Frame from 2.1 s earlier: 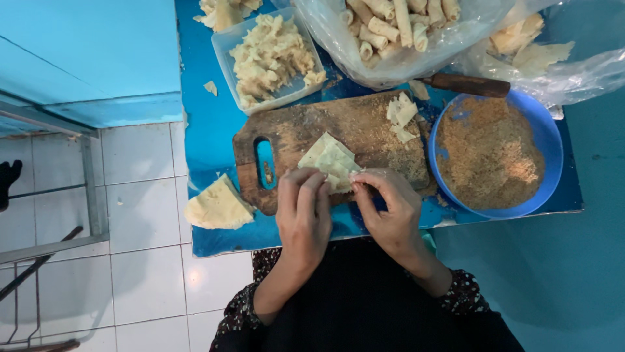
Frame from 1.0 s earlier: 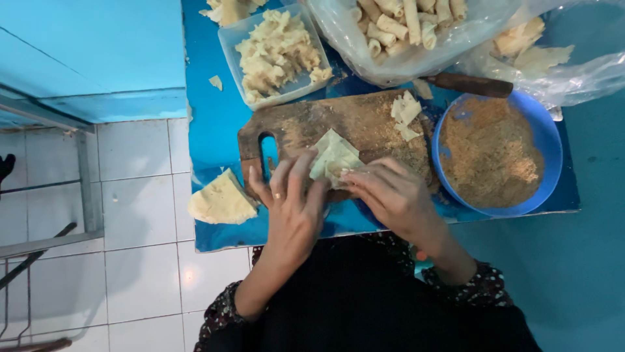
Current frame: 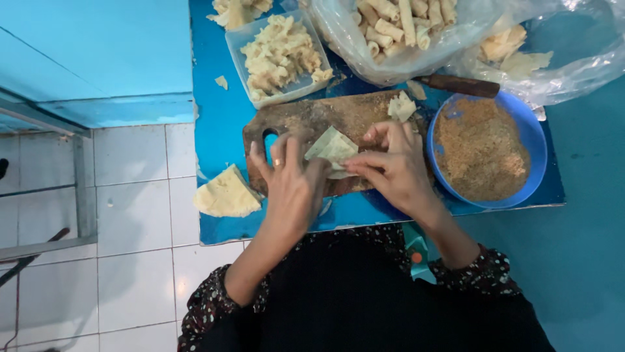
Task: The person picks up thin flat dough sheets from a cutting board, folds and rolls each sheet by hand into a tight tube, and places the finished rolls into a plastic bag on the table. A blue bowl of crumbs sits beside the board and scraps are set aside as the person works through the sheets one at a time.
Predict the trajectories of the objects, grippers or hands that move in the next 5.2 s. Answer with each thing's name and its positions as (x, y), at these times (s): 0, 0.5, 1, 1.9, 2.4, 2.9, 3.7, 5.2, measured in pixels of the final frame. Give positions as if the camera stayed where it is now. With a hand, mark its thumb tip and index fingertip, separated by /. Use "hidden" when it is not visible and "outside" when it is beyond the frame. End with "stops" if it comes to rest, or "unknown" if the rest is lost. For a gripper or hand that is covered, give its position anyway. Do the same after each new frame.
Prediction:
thin dough sheet: (335, 155) (333, 155) (331, 150) (336, 134) hidden hidden hidden hidden
left hand: (325, 172)/(322, 165) (324, 161)/(319, 156) (324, 163)/(322, 151) (322, 172)/(321, 163) (324, 170)/(319, 160) (323, 191)/(317, 179) (316, 179)/(309, 174) (330, 172)/(322, 166)
right hand: (349, 172)/(347, 160) (342, 161)/(346, 151) (343, 155)/(342, 147) (344, 139)/(348, 128) (447, 36)/outside (430, 169)/(422, 148) (338, 178)/(340, 166) (346, 173)/(345, 164)

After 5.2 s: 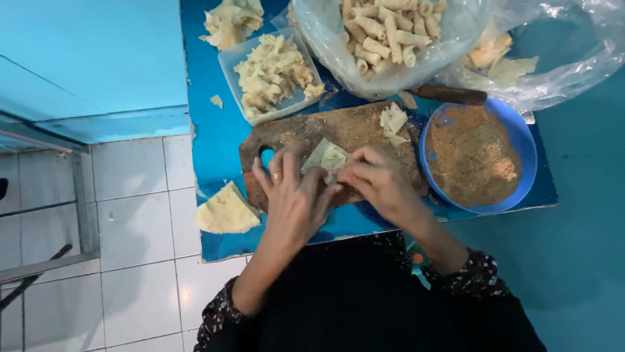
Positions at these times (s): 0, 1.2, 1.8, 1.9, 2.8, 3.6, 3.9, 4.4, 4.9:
thin dough sheet: (330, 162) (327, 156) (329, 153) (329, 153) (328, 139) hidden hidden hidden hidden
thin dough sheet: hidden hidden hidden hidden (326, 157) (326, 157) (326, 157) (315, 177) (317, 177)
left hand: (327, 180)/(319, 175) (321, 163)/(320, 153) (324, 160)/(322, 153) (323, 161)/(321, 151) (313, 169)/(314, 159) (307, 162)/(301, 156) (303, 164)/(297, 160) (299, 195)/(284, 189) (303, 189)/(302, 182)
right hand: (343, 181)/(342, 172) (340, 158)/(340, 149) (347, 163)/(343, 148) (344, 161)/(343, 151) (337, 138)/(340, 127) (434, 159)/(435, 145) (423, 176)/(417, 162) (346, 175)/(355, 162) (333, 176)/(337, 160)

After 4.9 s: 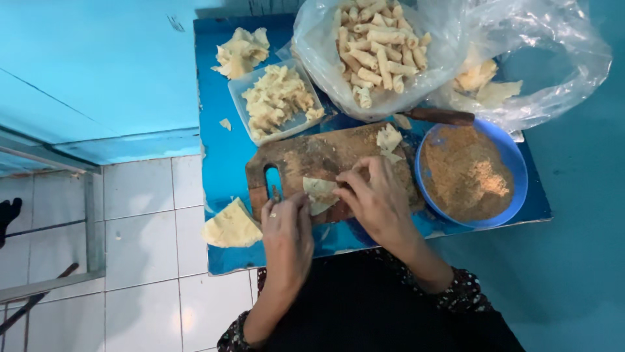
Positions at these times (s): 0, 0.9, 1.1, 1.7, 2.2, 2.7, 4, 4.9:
left hand: (306, 206)/(305, 199) (320, 221)/(316, 209) (319, 222)/(316, 208) (317, 200)/(305, 198) (314, 197)/(308, 192) (311, 203)/(306, 195) (311, 188)/(310, 178) (312, 208)/(309, 199)
right hand: (335, 193)/(338, 177) (337, 205)/(337, 195) (333, 207)/(332, 197) (331, 205)/(334, 195) (330, 198)/(331, 192) (335, 202)/(332, 193) (335, 187)/(330, 178) (334, 208)/(336, 195)

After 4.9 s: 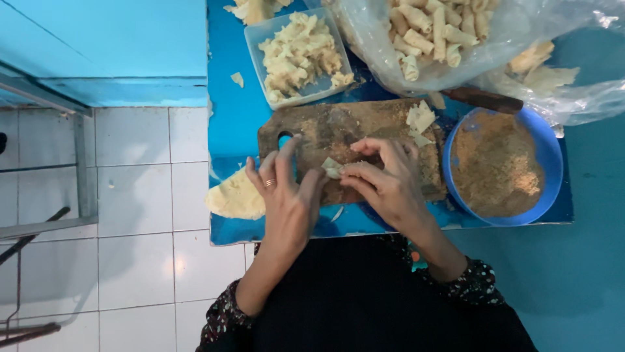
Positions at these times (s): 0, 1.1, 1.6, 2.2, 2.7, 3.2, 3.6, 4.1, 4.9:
thin dough sheet: (333, 169) (332, 157) (329, 155) (337, 171) outside hidden hidden hidden hidden
left hand: (320, 182)/(318, 173) (312, 145)/(306, 132) (312, 159)/(303, 145) (331, 179)/(327, 167) (298, 186)/(295, 173) (280, 189)/(276, 181) (273, 196)/(272, 186) (226, 202)/(214, 185) (245, 192)/(230, 172)
right hand: (344, 184)/(347, 171) (340, 148)/(343, 134) (338, 158)/(336, 149) (342, 182)/(337, 170) (456, 7)/outside (389, 79)/(391, 73) (428, 42)/(421, 37) (501, 2)/outside (299, 188)/(293, 162)

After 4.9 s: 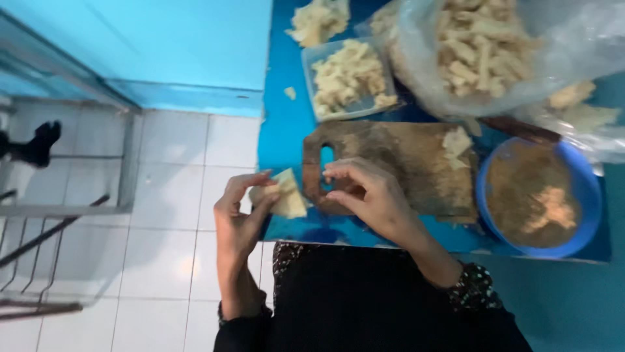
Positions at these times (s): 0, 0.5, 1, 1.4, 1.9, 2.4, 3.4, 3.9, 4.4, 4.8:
small bunch of dough sheets: (276, 193) (278, 197) (374, 171) (369, 183) (340, 177) (354, 182) (319, 194) (327, 199) (325, 201) (323, 202)
torn dough sheet: hidden hidden hidden hidden hidden hidden (371, 163) (372, 171) (370, 187) (366, 187)
left hand: (277, 197)/(266, 176) (290, 215)/(261, 170) (275, 195)/(264, 176) (343, 217)/(328, 168) (324, 186)/(329, 174) (353, 192)/(349, 189) (309, 197)/(311, 188) (321, 202)/(320, 198) (319, 204)/(318, 201) (318, 205)/(316, 202)
right hand: (329, 198)/(326, 173) (296, 204)/(303, 194) (383, 192)/(385, 183) (380, 190)/(380, 178) (352, 199)/(357, 185) (370, 192)/(367, 185) (381, 185)/(377, 174) (374, 158)/(379, 151) (379, 180)/(380, 165) (377, 172)/(373, 153)

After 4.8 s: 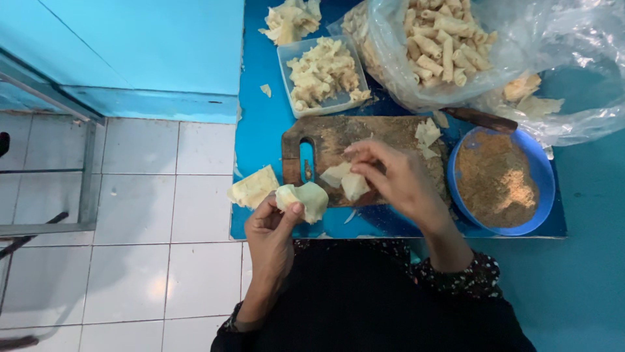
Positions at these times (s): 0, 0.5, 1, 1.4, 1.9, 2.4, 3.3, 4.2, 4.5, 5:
small bunch of dough sheets: (304, 200) (306, 204) (324, 199) (309, 205) (305, 207) (324, 199) (288, 201) (332, 204) (287, 206) (276, 193)
torn dough sheet: (347, 180) (345, 162) (351, 149) (351, 149) (351, 149) (351, 149) (351, 149) (351, 149) (351, 149) hidden
thin dough sheet: hidden hidden hidden (373, 176) (350, 167) (348, 161) (348, 161) (348, 161) (348, 161) hidden
thin dough sheet: hidden hidden hidden hidden hidden hidden (361, 171) (341, 172) (341, 172) hidden
thin dough sheet: hidden hidden hidden hidden hidden hidden hidden (337, 197) (337, 189) (351, 176)
left hand: (298, 204)/(297, 201) (300, 208)/(300, 204) (326, 208)/(325, 208) (293, 204)/(298, 205) (292, 205)/(297, 204) (310, 207)/(329, 205) (274, 204)/(276, 201) (321, 218)/(310, 208) (285, 206)/(267, 197) (336, 204)/(326, 183)
right hand: (355, 167)/(350, 149) (355, 148)/(354, 127) (341, 203)/(341, 193) (390, 175)/(378, 162) (354, 194)/(347, 183) (341, 213)/(343, 198) (382, 194)/(377, 183) (341, 216)/(345, 181) (337, 199)/(335, 173) (307, 125)/(297, 101)

